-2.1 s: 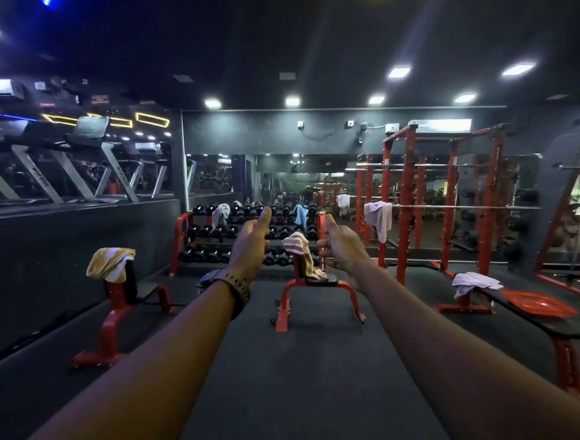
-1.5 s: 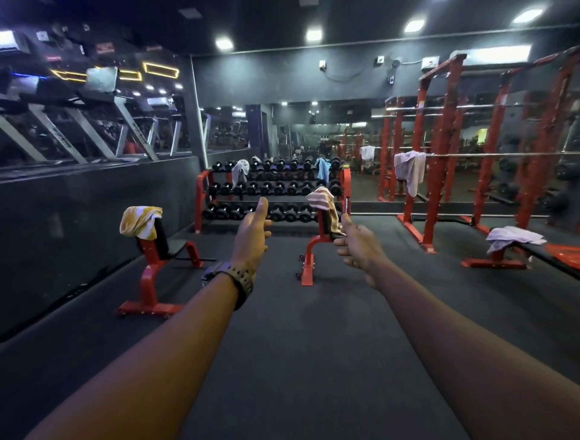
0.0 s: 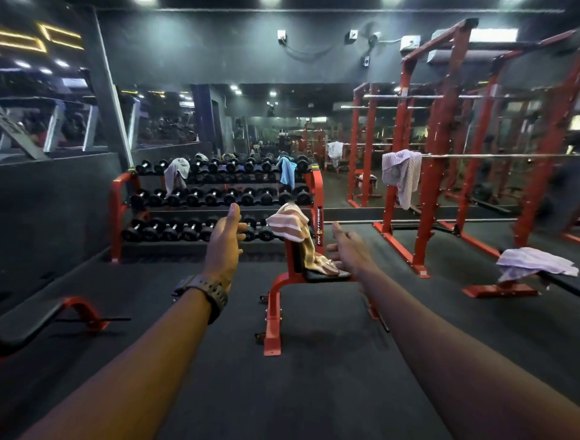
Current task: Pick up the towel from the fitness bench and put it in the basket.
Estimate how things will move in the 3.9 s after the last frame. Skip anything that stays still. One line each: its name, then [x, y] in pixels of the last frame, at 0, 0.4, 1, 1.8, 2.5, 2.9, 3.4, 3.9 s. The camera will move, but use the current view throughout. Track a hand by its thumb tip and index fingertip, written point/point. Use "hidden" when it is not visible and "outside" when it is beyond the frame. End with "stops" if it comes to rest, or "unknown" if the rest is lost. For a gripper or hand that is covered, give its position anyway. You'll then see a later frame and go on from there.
brown and white striped towel: [297, 232] [297, 232] [297, 232] [290, 230] [284, 207] [250, 190] [167, 222] [86, 249]
left hand: [236, 203]/[247, 215] [269, 178]/[271, 188] [270, 172]/[274, 181] [281, 181]/[282, 189] [267, 165]/[267, 172] [228, 147]/[227, 154] [119, 175]/[117, 186] [34, 196]/[32, 208]
right hand: [333, 220]/[329, 237] [317, 191]/[315, 204] [299, 186]/[299, 195] [285, 203]/[291, 202] [274, 181]/[274, 180] [238, 162]/[239, 160] [146, 192]/[143, 189] [72, 213]/[68, 211]

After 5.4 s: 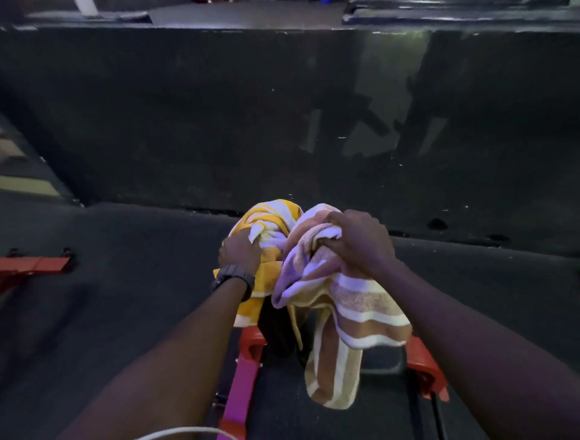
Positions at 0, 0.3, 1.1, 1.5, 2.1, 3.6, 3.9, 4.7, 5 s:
brown and white striped towel: [333, 292] [271, 250] hidden hidden hidden hidden hidden hidden hidden
yellow and white striped towel: [265, 245] [179, 237] hidden hidden hidden hidden hidden hidden hidden
left hand: [253, 237]/[252, 234] [128, 194]/[133, 191] unknown
right hand: [319, 233]/[320, 217] [223, 171]/[236, 169] unknown

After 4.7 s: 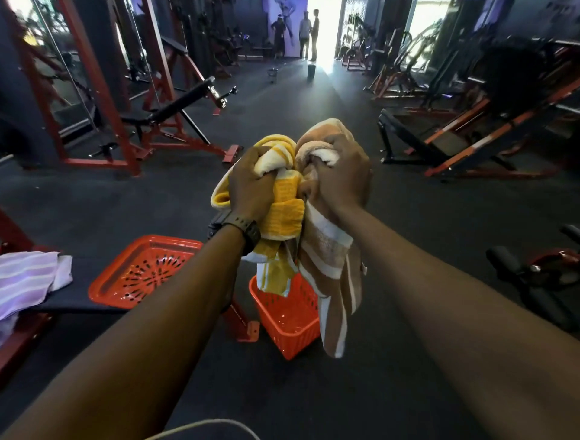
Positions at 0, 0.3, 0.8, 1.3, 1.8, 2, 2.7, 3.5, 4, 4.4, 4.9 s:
brown and white striped towel: [326, 240] [303, 203] [302, 221] [309, 270] [295, 304] [286, 305] stops
yellow and white striped towel: [279, 209] [269, 185] [281, 210] [293, 269] [274, 292] [272, 298] stops
left hand: [273, 164]/[273, 156] [264, 152]/[262, 145] [276, 196]/[278, 193] [296, 263]/[296, 259] [292, 292]/[287, 286] [286, 265]/[284, 265] [124, 117]/[137, 128] outside outside outside outside
right hand: [316, 152]/[321, 142] [297, 145]/[301, 137] [303, 203]/[306, 199] [305, 267]/[310, 262] [296, 295]/[299, 290] [293, 269]/[292, 274] [158, 126]/[160, 149] [98, 188]/[104, 211] [2, 208]/[9, 229] outside outside

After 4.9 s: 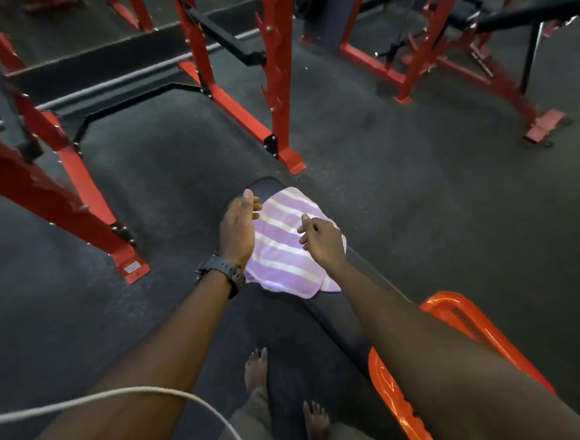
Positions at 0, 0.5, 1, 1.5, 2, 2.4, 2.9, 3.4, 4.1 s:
lilac towel with wide stripes: [288, 245] [288, 245] [284, 236] [331, 163] outside hidden hidden outside outside
left hand: [248, 189]/[263, 202] [263, 188]/[272, 196] [260, 190]/[270, 200] [302, 45]/[312, 76] unknown
right hand: [304, 214]/[297, 235] [273, 211]/[282, 214] [279, 225]/[282, 218] [328, 122]/[333, 121] unknown

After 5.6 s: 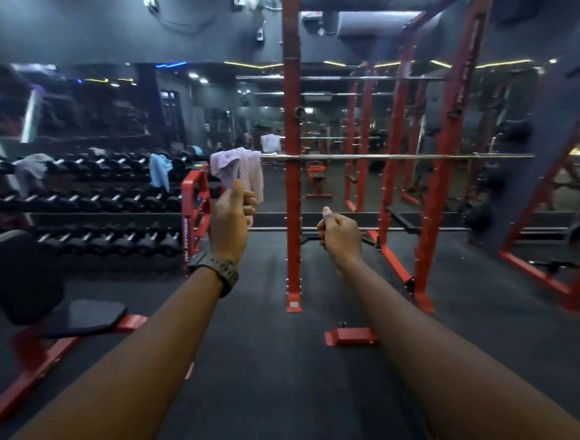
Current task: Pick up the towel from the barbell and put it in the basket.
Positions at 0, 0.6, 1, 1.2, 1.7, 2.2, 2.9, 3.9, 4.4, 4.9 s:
lilac towel with thin zigzag stripes: [239, 171] [239, 171] [239, 171] [239, 171] [239, 171] [239, 171] [237, 164] [283, 196] [292, 324] outside
left hand: [228, 181]/[248, 199] [179, 162]/[197, 177] [193, 143]/[204, 155] [193, 141]/[203, 151] [209, 135]/[216, 143] [223, 136]/[228, 142] [223, 131]/[227, 140] [285, 130]/[299, 144] [364, 198]/[367, 232] outside
right hand: [320, 209]/[311, 231] [238, 174]/[230, 190] [234, 154]/[228, 165] [230, 153]/[226, 162] [234, 142]/[232, 152] [236, 142]/[236, 149] [243, 145]/[241, 141] [308, 152]/[313, 142] [376, 268]/[398, 247] outside

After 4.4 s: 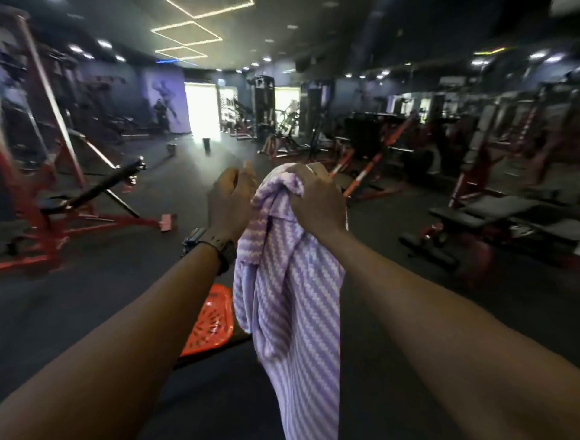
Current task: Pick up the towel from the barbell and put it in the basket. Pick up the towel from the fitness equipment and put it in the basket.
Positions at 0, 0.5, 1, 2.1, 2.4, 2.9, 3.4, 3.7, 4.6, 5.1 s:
lilac towel with thin zigzag stripes: [292, 290] [324, 256] [317, 231] [301, 311] [306, 301] [316, 236] hidden hidden hidden hidden
left hand: [253, 161]/[261, 186] [292, 175]/[299, 190] [296, 192]/[303, 201] [296, 286]/[299, 292] [298, 276]/[300, 283] [332, 184]/[334, 193] [392, 135]/[395, 147] [455, 138]/[457, 152] outside outside
right hand: [299, 190]/[292, 173] [330, 197]/[326, 191] [319, 207]/[316, 203] [305, 311]/[305, 306] [304, 295]/[307, 293] [342, 198]/[340, 203] [421, 150]/[411, 162] [516, 163]/[497, 179] outside outside

